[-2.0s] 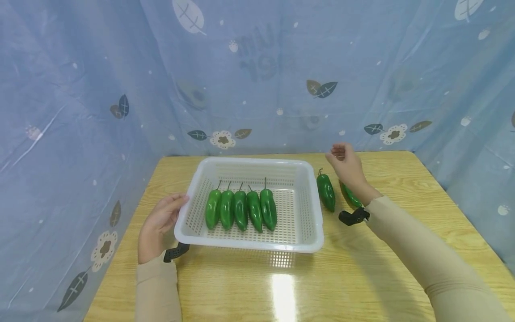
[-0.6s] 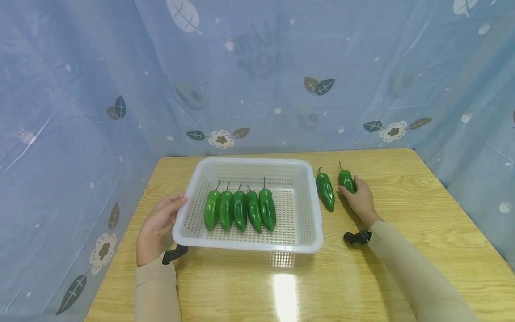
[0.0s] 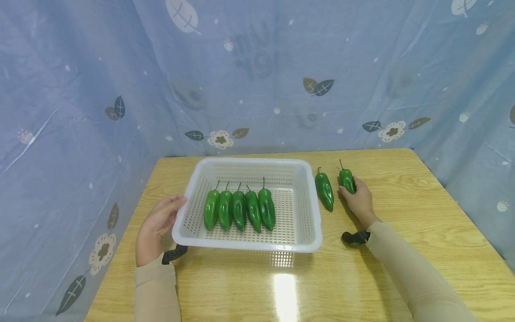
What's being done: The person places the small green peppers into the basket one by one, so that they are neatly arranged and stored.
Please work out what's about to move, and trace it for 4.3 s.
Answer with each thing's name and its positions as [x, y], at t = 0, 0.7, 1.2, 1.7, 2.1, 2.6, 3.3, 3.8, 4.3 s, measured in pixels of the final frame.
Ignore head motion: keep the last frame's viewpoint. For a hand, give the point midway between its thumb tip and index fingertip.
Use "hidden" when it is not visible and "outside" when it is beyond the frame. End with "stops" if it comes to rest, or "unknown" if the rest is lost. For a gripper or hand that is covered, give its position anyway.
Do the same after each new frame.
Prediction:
small green pepper: [348, 184] [352, 182] [349, 171] [341, 158] [316, 155] [290, 163] [284, 175] [284, 187] [282, 196]
right hand: [351, 181] [354, 179] [351, 168] [342, 155] [318, 154] [291, 162] [283, 173] [279, 189] [279, 198]

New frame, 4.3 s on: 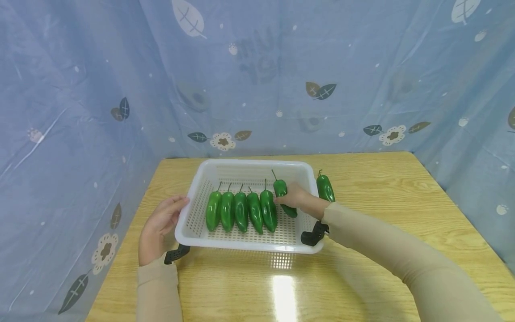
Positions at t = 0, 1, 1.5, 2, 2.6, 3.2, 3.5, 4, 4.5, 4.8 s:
small green pepper: [284, 198] [283, 209] stops
right hand: [280, 200] [282, 202] [278, 205] [277, 204] [276, 205] [279, 197] [279, 193] [294, 158] [327, 155] [336, 168]

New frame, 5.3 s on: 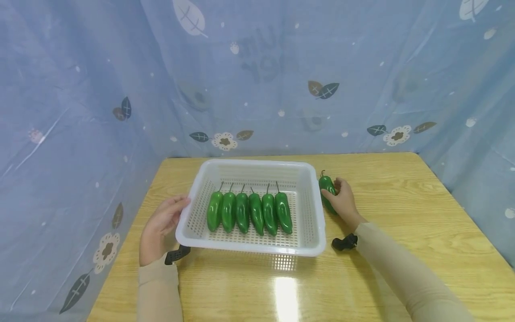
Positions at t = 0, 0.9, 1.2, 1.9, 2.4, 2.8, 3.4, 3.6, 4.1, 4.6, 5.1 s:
small green pepper: [328, 192] [330, 189] [331, 189] [337, 177] [323, 157] [300, 168] [295, 187] [294, 193] [295, 200] [297, 207] [295, 210]
right hand: [333, 183] [332, 185] [333, 184] [341, 171] [326, 148] [301, 158] [295, 178] [294, 181] [294, 189] [293, 201] [293, 207]

